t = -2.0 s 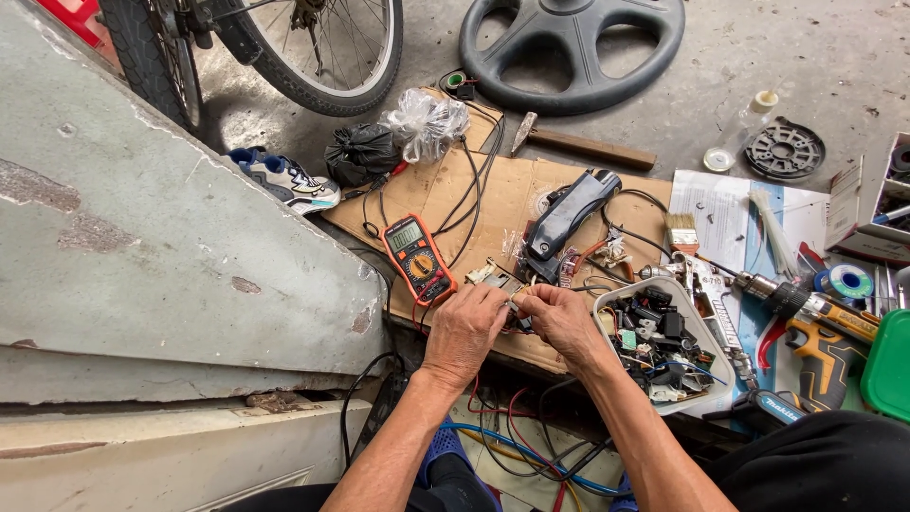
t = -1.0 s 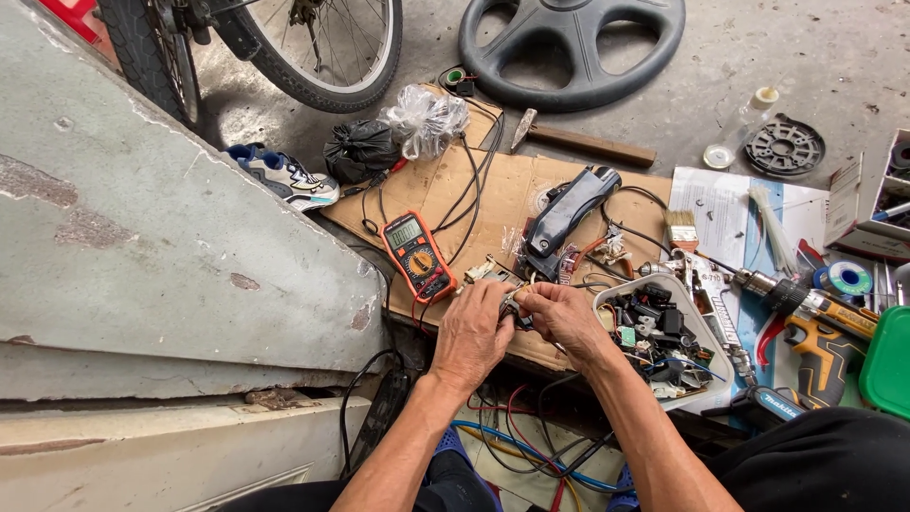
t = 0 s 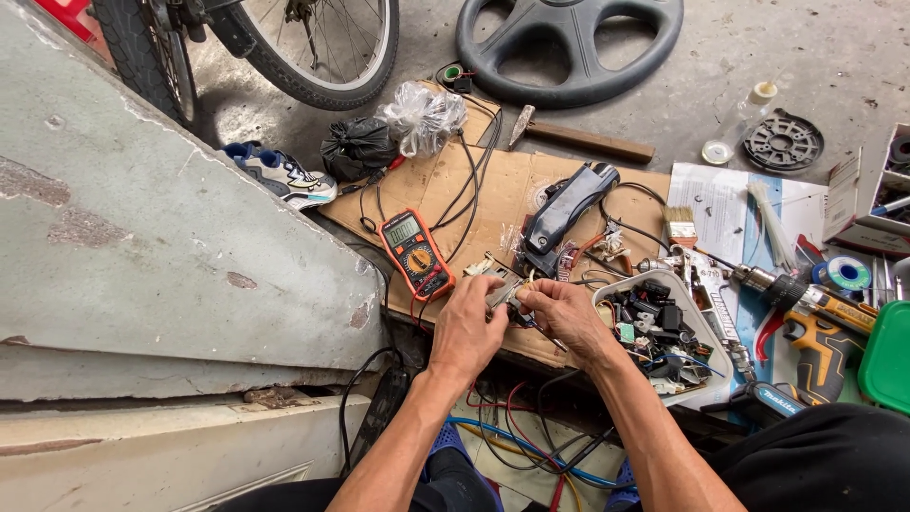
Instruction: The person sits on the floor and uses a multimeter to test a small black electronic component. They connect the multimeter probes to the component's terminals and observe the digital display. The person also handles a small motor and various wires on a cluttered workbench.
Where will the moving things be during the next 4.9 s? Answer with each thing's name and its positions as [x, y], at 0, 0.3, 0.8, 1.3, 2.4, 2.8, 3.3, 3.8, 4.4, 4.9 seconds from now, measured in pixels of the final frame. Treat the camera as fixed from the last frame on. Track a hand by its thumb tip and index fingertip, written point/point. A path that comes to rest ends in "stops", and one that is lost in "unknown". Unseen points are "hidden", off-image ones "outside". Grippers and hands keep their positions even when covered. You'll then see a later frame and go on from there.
small black capacitor: hidden hidden hidden hidden [475, 237] [484, 228] [489, 234] stops
left hand: [499, 310]/[500, 287] [507, 300]/[509, 300] [512, 295]/[512, 301] [466, 318]/[469, 313] [467, 249]/[483, 232] [479, 241]/[491, 224] [473, 251]/[481, 226] [462, 282]/[479, 295] [498, 350]/[566, 350] [499, 315]/[483, 324]
right hand: [520, 296]/[521, 303] [523, 297]/[524, 304] [520, 289]/[520, 294] [539, 305]/[535, 299] [552, 300]/[548, 287] [551, 307]/[547, 298] [560, 320]/[558, 307] [674, 264]/[666, 280] [580, 315]/[588, 342] [610, 347]/[626, 284]

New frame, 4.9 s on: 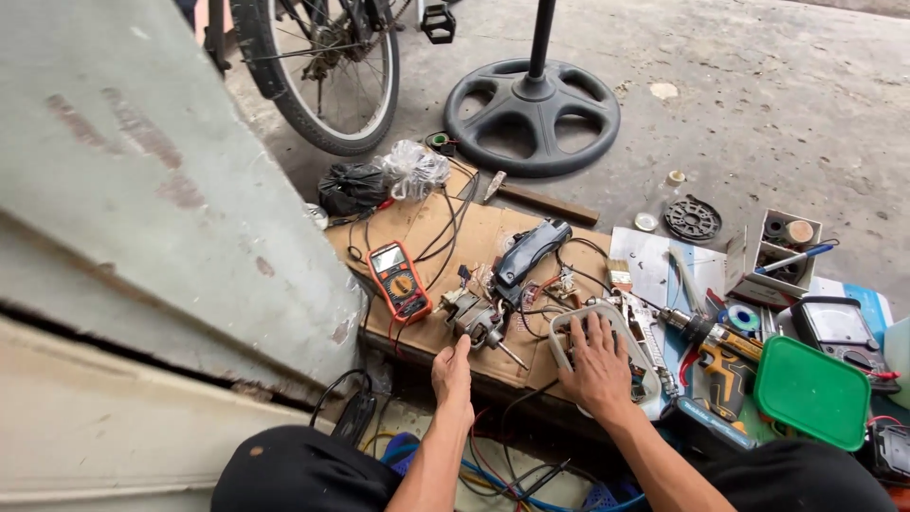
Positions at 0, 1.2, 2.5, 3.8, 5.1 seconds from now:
grey power cord with plug: hidden hidden [512, 441] [497, 415] [511, 450]
left hand: [466, 339]/[449, 352] [471, 320]/[455, 335] [515, 438]/[512, 445] [499, 409]/[512, 415] [558, 485]/[557, 479]
right hand: [559, 372]/[574, 318] [562, 298]/[562, 301] [668, 357]/[663, 337] [539, 486]/[558, 494] [711, 422]/[736, 375]

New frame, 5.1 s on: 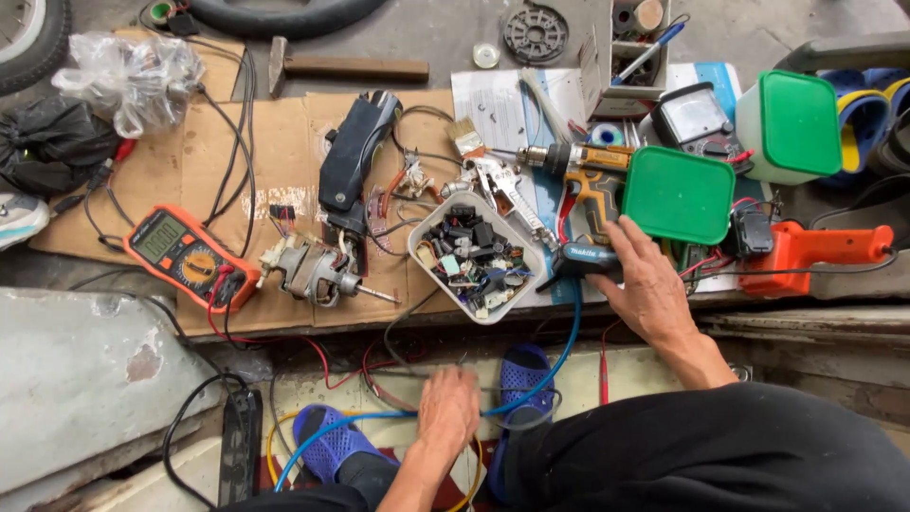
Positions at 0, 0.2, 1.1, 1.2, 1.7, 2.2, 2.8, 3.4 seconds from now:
grey power cord with plug: [419, 375] [441, 366] [442, 368] [443, 371] [435, 372] [440, 416] [442, 360] [381, 382]
left hand: [473, 387]/[473, 378] [424, 370]/[439, 359] [422, 374]/[431, 378] [420, 375]/[430, 371] [415, 370]/[426, 362] [432, 402]/[466, 413] [434, 440]/[416, 416] [363, 401]/[374, 356]
right hand: [594, 278]/[608, 221] [613, 279]/[625, 241] [586, 416]/[567, 406] [610, 426]/[584, 412] [625, 390]/[602, 378] [682, 288]/[660, 266] [456, 373]/[457, 372] [409, 403]/[400, 387]

